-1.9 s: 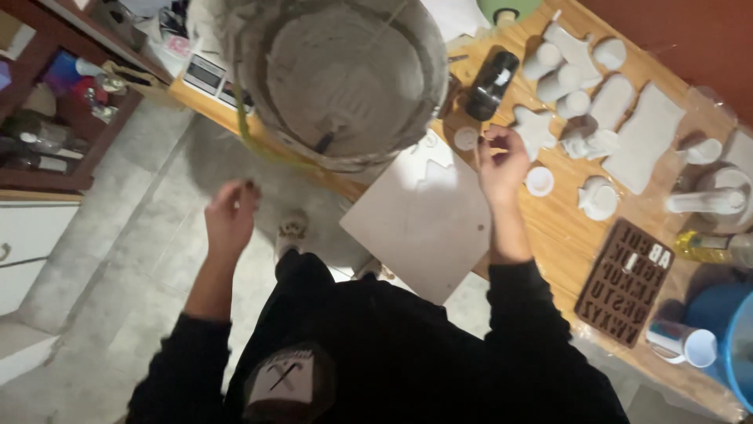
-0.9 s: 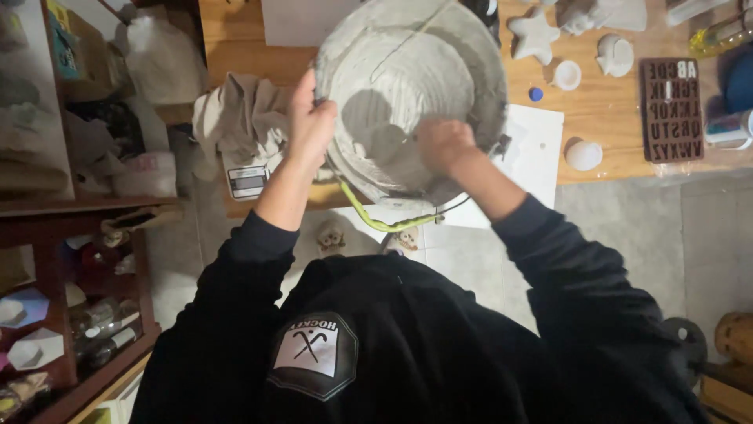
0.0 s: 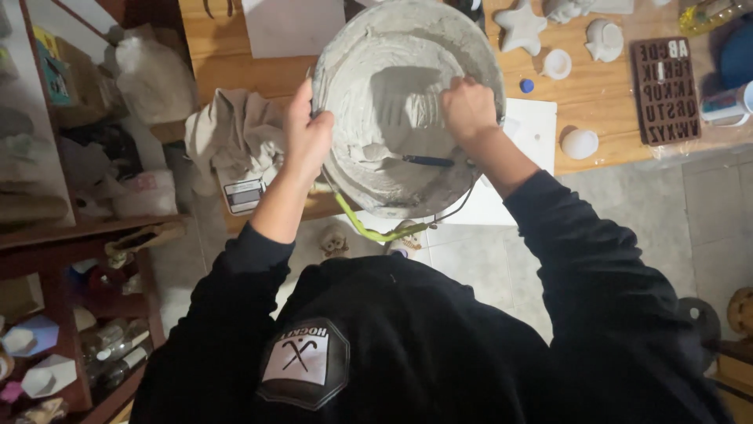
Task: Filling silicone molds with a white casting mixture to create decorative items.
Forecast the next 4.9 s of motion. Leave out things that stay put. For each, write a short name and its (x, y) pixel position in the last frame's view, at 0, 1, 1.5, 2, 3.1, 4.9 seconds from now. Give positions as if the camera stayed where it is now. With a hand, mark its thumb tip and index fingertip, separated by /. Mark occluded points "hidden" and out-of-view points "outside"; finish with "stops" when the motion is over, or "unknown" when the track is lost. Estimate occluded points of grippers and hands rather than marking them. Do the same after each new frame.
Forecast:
plaster-coated bucket with green handle: (407, 108) (465, 116) (459, 119) (470, 126) (475, 115) (296, 114)
blue-handled spoon: (406, 158) (406, 158) (403, 150) (428, 161) (443, 157) (346, 185)
left hand: (327, 115)/(331, 75) (356, 140)/(353, 94) (362, 145)/(362, 108) (373, 143)/(376, 104) (384, 144)/(390, 106) unknown
right hand: (455, 106)/(453, 105) (484, 166)/(482, 152) (433, 155)/(434, 148) (454, 173)/(443, 157) (457, 182)/(462, 166) (558, 188)/(584, 171)

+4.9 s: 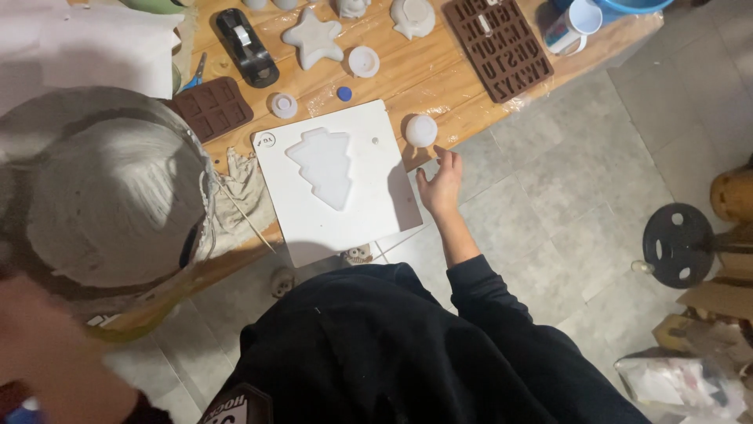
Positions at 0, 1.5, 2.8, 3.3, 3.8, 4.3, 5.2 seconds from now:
translucent tree-shaped silicone mold: (322, 165) (314, 178) (285, 176) (204, 137) (189, 112) stops
translucent ball-shaped silicone mold: (420, 130) (401, 147) (396, 143) (395, 145) (384, 148) (255, 210) (258, 223)
right hand: (421, 172)/(436, 148) (408, 161)/(423, 132) (402, 159)/(424, 129) (400, 159)/(421, 131) (393, 170)/(416, 130) (324, 215)/(321, 156) (318, 202)/(317, 189)

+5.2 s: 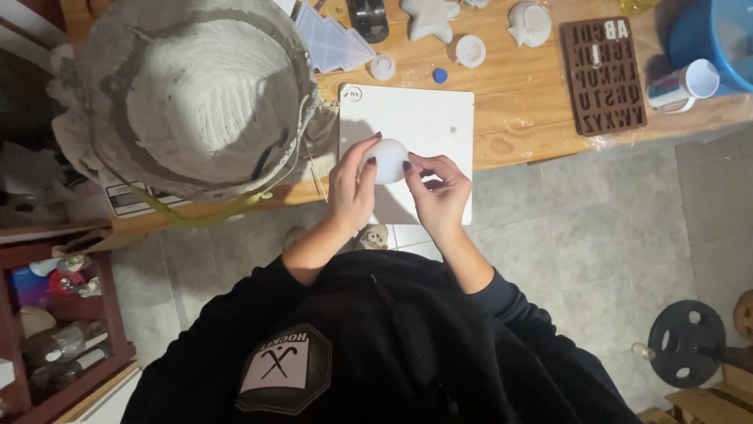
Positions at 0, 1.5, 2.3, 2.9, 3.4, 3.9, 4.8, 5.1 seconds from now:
translucent ball-shaped silicone mold: (387, 161) (401, 158) (401, 153) (410, 157) (415, 164) (413, 165) (405, 171) (400, 159)
left hand: (371, 160)/(376, 138) (382, 171)/(394, 141) (371, 141)/(403, 156) (405, 182)/(388, 130) (416, 190)/(406, 140) (382, 154)/(398, 136) (376, 158)/(383, 152) (395, 172)/(385, 138)
right hand: (407, 167)/(409, 155) (428, 162)/(426, 145) (443, 163)/(431, 153) (435, 174)/(429, 148) (440, 169)/(420, 148) (436, 170)/(421, 153) (437, 163)/(428, 165) (421, 163)/(424, 153)

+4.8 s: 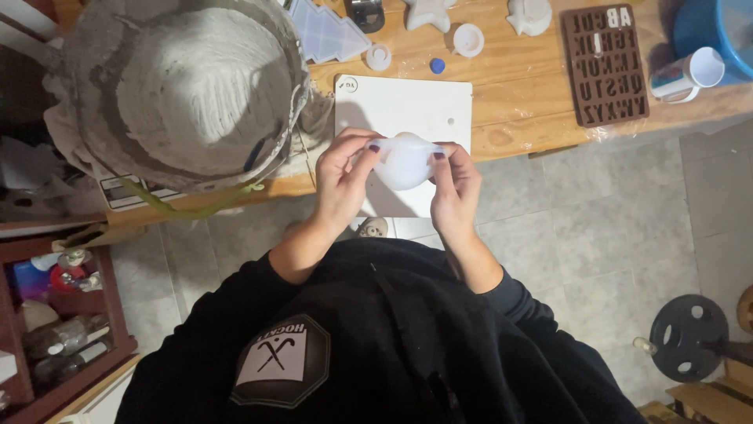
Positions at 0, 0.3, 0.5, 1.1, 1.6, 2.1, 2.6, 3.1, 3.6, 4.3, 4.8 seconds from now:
plaster-coated bucket with green handle: (184, 85) (184, 85) (184, 85) (184, 85) (184, 85) (217, 98) (307, 118) (324, 123) (231, 91) (151, 112) (151, 112)
blue-handled spoon: (252, 155) (252, 155) (252, 155) (252, 155) (252, 155) (271, 129) (335, 157) (329, 157) (384, 109) (462, 137) (456, 146)
translucent ball-shaped silicone mold: (405, 161) (400, 149) (392, 163) (375, 129) (375, 129) (375, 129) (375, 129) (375, 129) (375, 129) (380, 149) (379, 148)
left hand: (376, 150)/(383, 144) (395, 164)/(385, 130) (397, 187)/(391, 145) (358, 199)/(347, 159) (106, 171)/(111, 156) (162, 128)/(131, 82) (267, 160)/(241, 108) (268, 161)/(242, 111) (159, 114)/(140, 67) (371, 164)/(376, 158) (382, 155)/(374, 133)
right hand: (438, 154)/(428, 157) (422, 155)/(425, 145) (408, 180)/(414, 156) (438, 153)/(446, 125) (277, 145)/(248, 143) (277, 143)/(273, 141) (348, 157)/(346, 154) (375, 161)/(358, 159) (455, 117)/(432, 116) (525, 137)/(503, 138) (508, 143)/(490, 144)

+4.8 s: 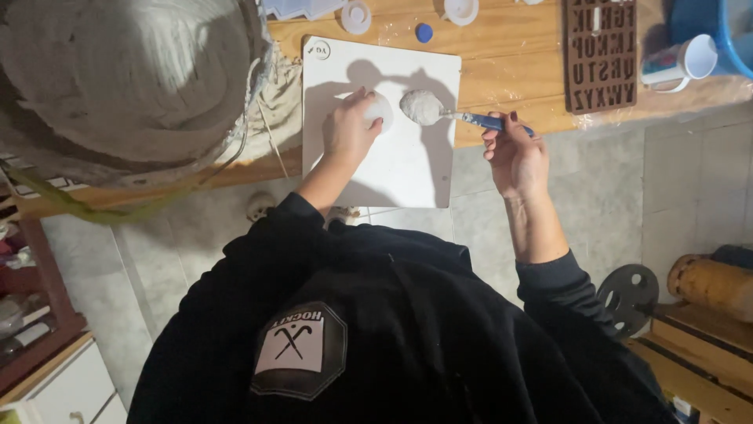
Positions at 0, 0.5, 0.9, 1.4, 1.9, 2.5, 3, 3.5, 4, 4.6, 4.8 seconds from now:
blue-handled spoon: (461, 117) (436, 111) (229, 40) (139, 78) (175, 85) (185, 55) (421, 52) (445, 112) (442, 110) (438, 116) (431, 118)
left hand: (378, 120)/(371, 96) (366, 123)/(371, 112) (303, 188)/(306, 173) (220, 220)/(223, 205) (213, 221)/(217, 199) (226, 219)/(230, 205) (332, 155)/(338, 152) (386, 115)/(382, 99) (373, 112)/(379, 95) (385, 117)/(379, 91) (386, 119)/(378, 90)
right hand: (514, 116)/(495, 116) (491, 100)/(471, 103) outside/(282, 5) (159, 83)/(156, 78) (189, 72)/(192, 76) outside/(225, 21) (501, 38)/(477, 49) (488, 113)/(470, 113) (485, 119)/(468, 117) (478, 124)/(463, 120) (465, 126)/(453, 121)

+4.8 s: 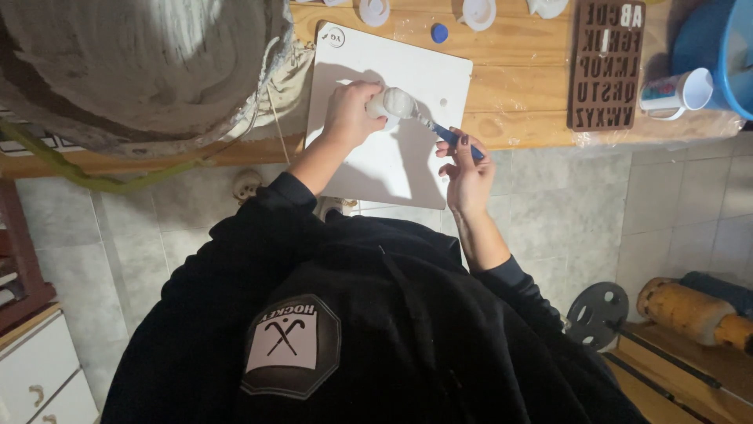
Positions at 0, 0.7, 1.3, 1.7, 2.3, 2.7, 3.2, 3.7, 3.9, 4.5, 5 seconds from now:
blue-handled spoon: (433, 125) (395, 127) (388, 124) (382, 118) (405, 119) (408, 116) (411, 109) (401, 104) (398, 100) (434, 103) (513, 94)
left hand: (386, 120)/(381, 90) (378, 118)/(381, 86) (379, 121)/(383, 88) (378, 117)/(383, 85) (382, 121)/(383, 87) (382, 122)/(382, 89) (381, 123)/(383, 90) (381, 121)/(385, 88) (380, 121)/(384, 88) (383, 119)/(382, 87) (365, 148)/(368, 114)
right hand: (466, 137)/(453, 131) (398, 147)/(400, 135) (386, 162)/(387, 143) (382, 148)/(381, 133) (422, 128)/(420, 120) (428, 117)/(427, 114) (429, 100)/(426, 107) (413, 92)/(413, 102) (405, 90)/(407, 99) (465, 92)/(458, 101) (567, 104)/(553, 103)

